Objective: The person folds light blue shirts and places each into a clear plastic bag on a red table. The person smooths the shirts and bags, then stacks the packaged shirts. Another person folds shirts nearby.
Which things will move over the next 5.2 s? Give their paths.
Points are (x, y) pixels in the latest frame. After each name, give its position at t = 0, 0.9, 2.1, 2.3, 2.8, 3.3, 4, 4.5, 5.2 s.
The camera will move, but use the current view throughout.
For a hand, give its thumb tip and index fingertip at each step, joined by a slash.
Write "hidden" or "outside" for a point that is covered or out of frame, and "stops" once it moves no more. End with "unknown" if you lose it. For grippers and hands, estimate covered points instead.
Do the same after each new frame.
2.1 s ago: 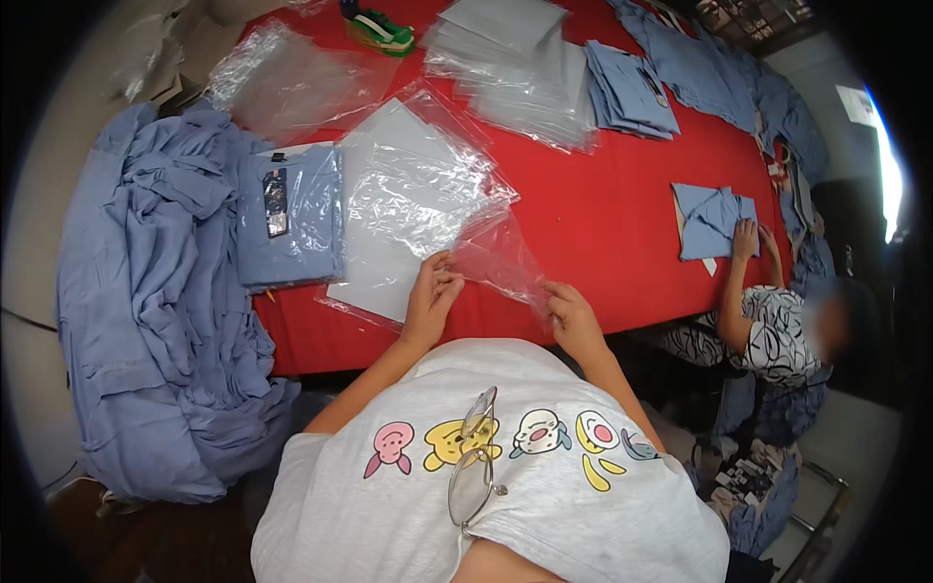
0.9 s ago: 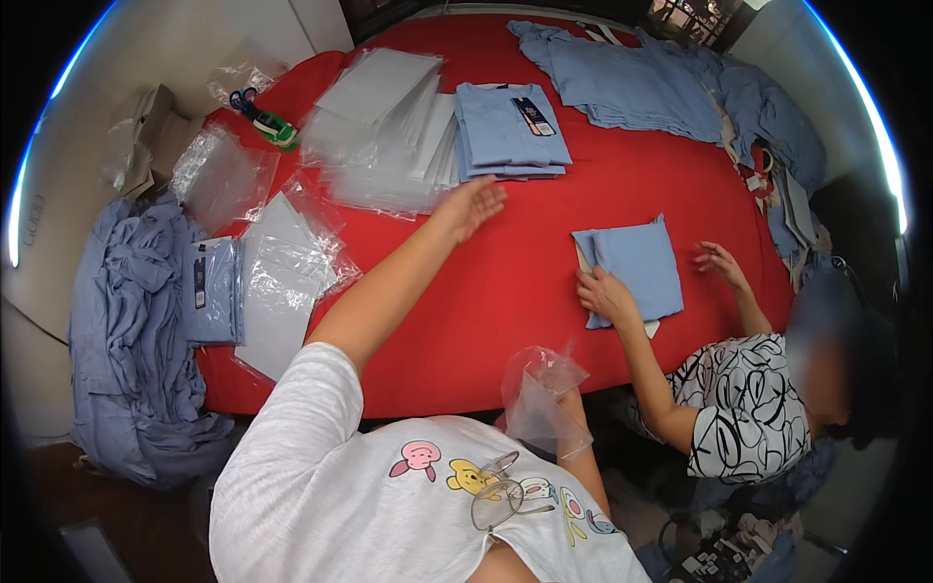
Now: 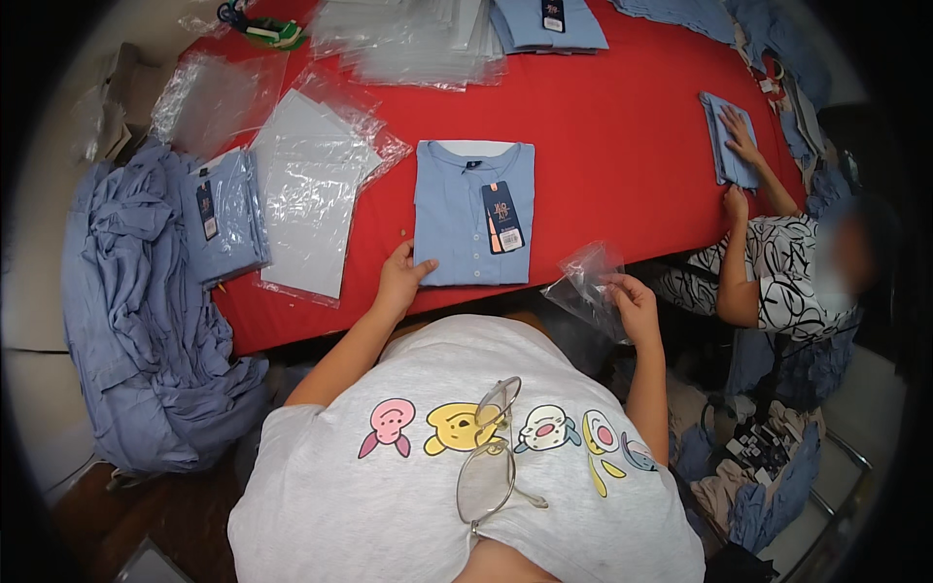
folded light blue shirt with tag: (474, 213) (462, 253) stops
clear plastic bag: (590, 291) (601, 325) (615, 413) (624, 379) (612, 392) (568, 342) (504, 352) (478, 366) (480, 349)
left hand: (436, 262)/(429, 243) (574, 312)/(581, 298) (619, 303)/(622, 277) (658, 328)/(663, 333) (637, 370)/(636, 362) (558, 274)/(561, 265) (500, 365)/(495, 347) (452, 374)/(448, 367) (449, 359)/(444, 352)
right hand: (610, 287)/(604, 280) (695, 332)/(678, 333) (686, 361)/(681, 351) (706, 326)/(703, 319) (683, 339)/(684, 317) (597, 366)/(588, 357) (532, 356)/(536, 347) (522, 356)/(520, 354) (526, 351)/(527, 347)

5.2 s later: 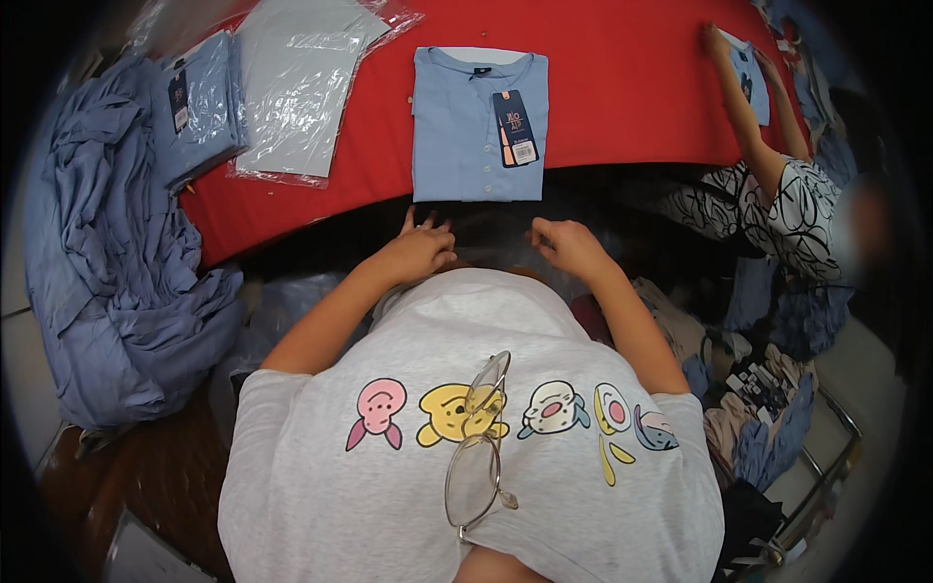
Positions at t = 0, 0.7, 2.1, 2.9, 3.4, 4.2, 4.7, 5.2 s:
clear plastic bag: (488, 240) (478, 207) (480, 186) (481, 164) (482, 160) (476, 157) (474, 144) (472, 147)
left hand: (452, 252)/(446, 245) (415, 200)/(411, 197) (420, 130)/(413, 125) (418, 109)/(416, 101) (427, 86)/(420, 79) (423, 96)/(419, 92) (420, 52)/(414, 51) (440, 57)/(448, 38)
right hand: (540, 244)/(542, 239) (538, 175)/(537, 169) (544, 145)/(549, 142) (544, 102)/(546, 96) (551, 95)/(559, 94) (538, 110)/(543, 110) (541, 73)/(545, 70) (493, 52)/(515, 59)

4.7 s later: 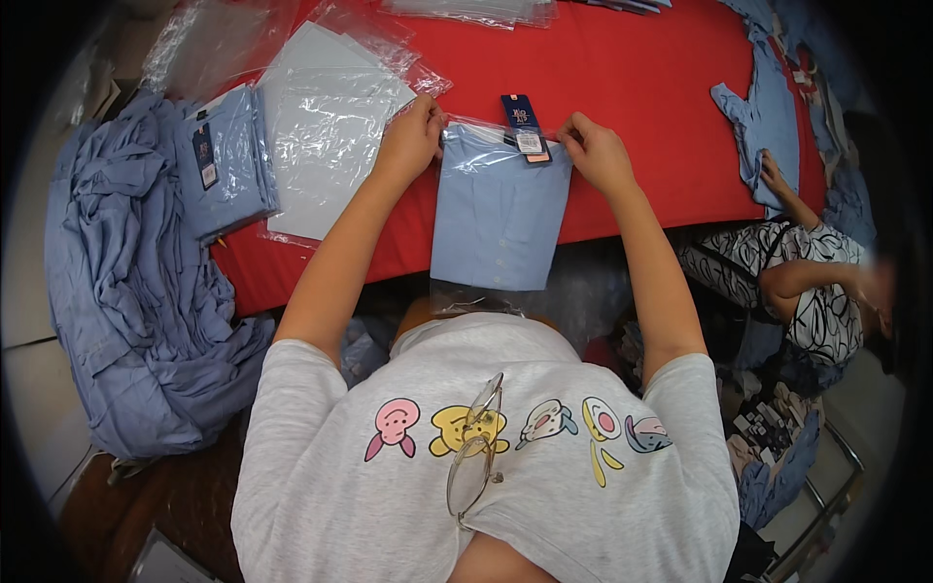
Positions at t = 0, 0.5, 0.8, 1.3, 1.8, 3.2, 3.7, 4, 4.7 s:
folded light blue shirt with tag: (500, 207) (498, 208) (500, 210) (500, 209) (503, 213) (500, 202) (517, 125) (518, 119) (514, 116)
clear plastic bag: (499, 213) (497, 214) (500, 215) (500, 207) (503, 208) (500, 198) (516, 132) (517, 121) (514, 128)
left hand: (446, 120)/(440, 117) (466, 126)/(474, 105) (473, 121)/(468, 119) (463, 109)/(454, 106) (476, 120)/(469, 121) (418, 115)/(401, 114) (477, 116)/(467, 93) (444, 187)/(472, 158) (521, 195)/(544, 156)
right hand: (565, 141)/(570, 137) (518, 115)/(540, 120) (510, 114)/(518, 113) (519, 113)/(524, 100) (541, 125)/(544, 131) (590, 122)/(587, 128) (579, 147)/(573, 120) (613, 174)/(614, 150) (551, 210)/(543, 227)

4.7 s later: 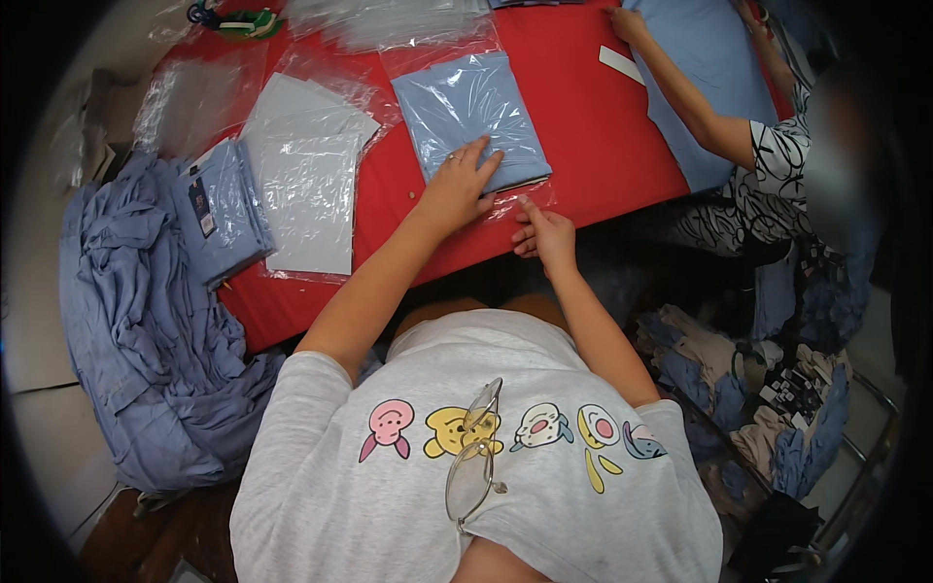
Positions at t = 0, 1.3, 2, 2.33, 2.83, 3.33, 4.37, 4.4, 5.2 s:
folded light blue shirt with tag: (469, 125) (463, 115) (463, 115) (463, 115) (463, 115) (467, 122) (471, 119) (471, 119) (363, 195)
clear plastic bag: (474, 137) (466, 141) (466, 141) (466, 141) (470, 122) (471, 123) (471, 119) (471, 119) (363, 195)
left hand: (490, 195)/(502, 152) (459, 100)/(463, 67) (452, 207)/(454, 151) (438, 262)/(437, 197) (425, 206)/(429, 192) (418, 149)/(409, 163) (468, 128)/(460, 93) (468, 129)/(460, 93) (335, 206)/(356, 187)
right hand: (520, 201)/(519, 221) (460, 103)/(468, 73) (528, 157)/(506, 120) (530, 229)/(521, 216) (530, 163)/(528, 164) (522, 136)/(526, 141) (476, 141)/(485, 101) (476, 141)/(485, 102) (396, 227)/(372, 233)

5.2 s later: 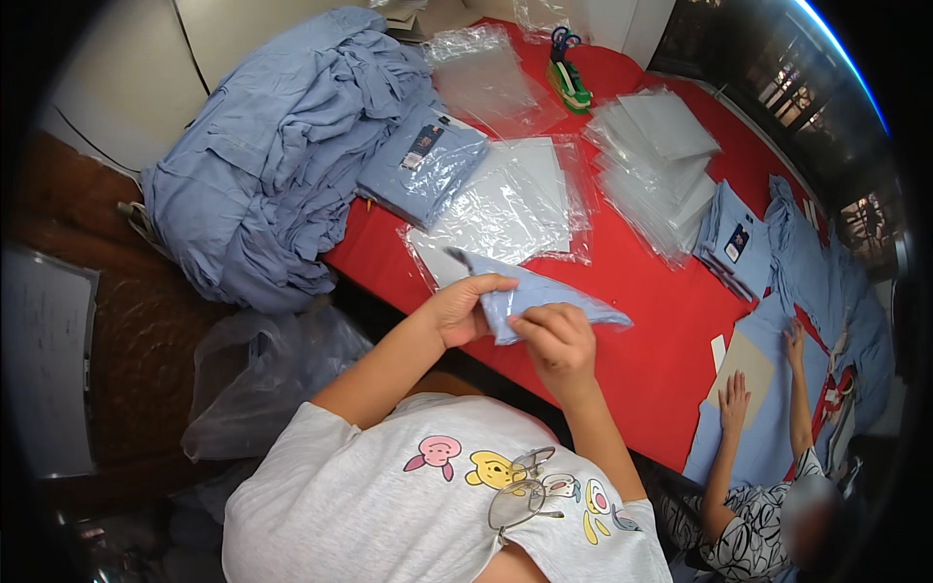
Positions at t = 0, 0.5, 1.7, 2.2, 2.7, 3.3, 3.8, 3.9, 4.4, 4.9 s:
folded light blue shirt with tag: (536, 296) (414, 160) (445, 130) (473, 132) stops
clear plastic bag: (536, 296) (414, 160) (445, 130) (473, 132) stops
folded light blue shirt with tag: (736, 240) (736, 240) (736, 240) (736, 240) (728, 234) (612, 331) (588, 351) (589, 349) (591, 351) (591, 357)
clear plastic bag: hidden hidden (645, 287) (613, 404) (633, 427) (625, 476) (535, 436) (537, 440) (546, 449) (550, 477)
left hand: (512, 277)/(528, 279) (402, 187)/(405, 180) (433, 177)/(456, 206) (576, 242)/(583, 254) (709, 228)/(695, 221) (567, 329)/(563, 323) (527, 354)/(528, 340) (538, 353)/(538, 340) (561, 357)/(583, 323) (591, 391)/(621, 368)
right hand: (529, 333)/(518, 322) (450, 244)/(447, 215) (680, 347)/(682, 356) (655, 434)/(648, 426) (664, 455)/(661, 448) (665, 467)/(657, 473) (580, 412)/(577, 412) (582, 411)/(578, 413) (585, 423)/(583, 425) (524, 496)/(521, 485)

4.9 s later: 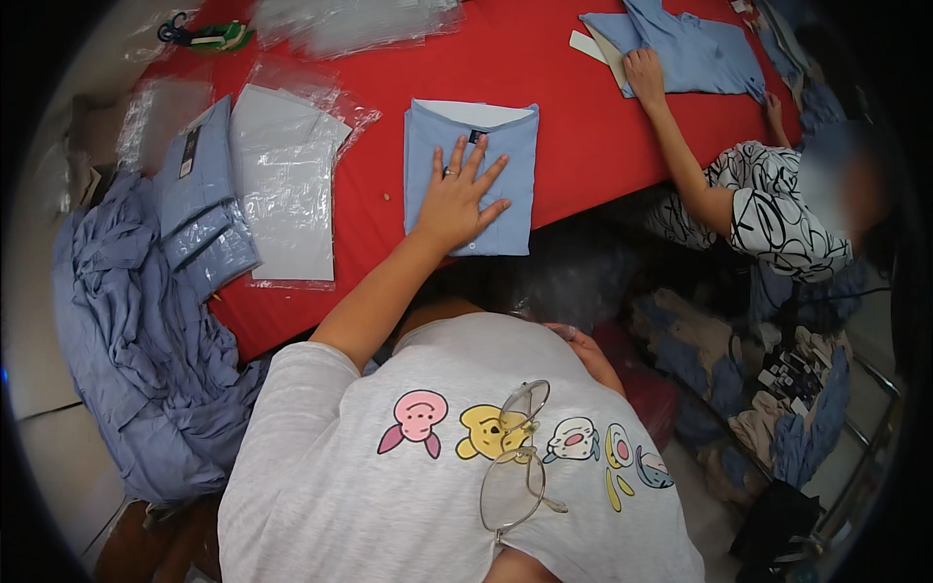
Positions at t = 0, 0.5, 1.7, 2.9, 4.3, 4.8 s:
clear plastic bag: (561, 299) (513, 288) (511, 302) (537, 305) (489, 312) (488, 313)
left hand: (507, 202)/(507, 158) (509, 305)/(515, 260) (530, 262)/(516, 211) (490, 274)/(504, 235) (462, 280)/(463, 312) (450, 312)/(441, 330)
right hand: (558, 336)/(547, 329) (514, 286)/(513, 275) (534, 312)/(540, 304) (515, 286)/(517, 289) (550, 279)/(545, 270) (521, 294)/(519, 288)

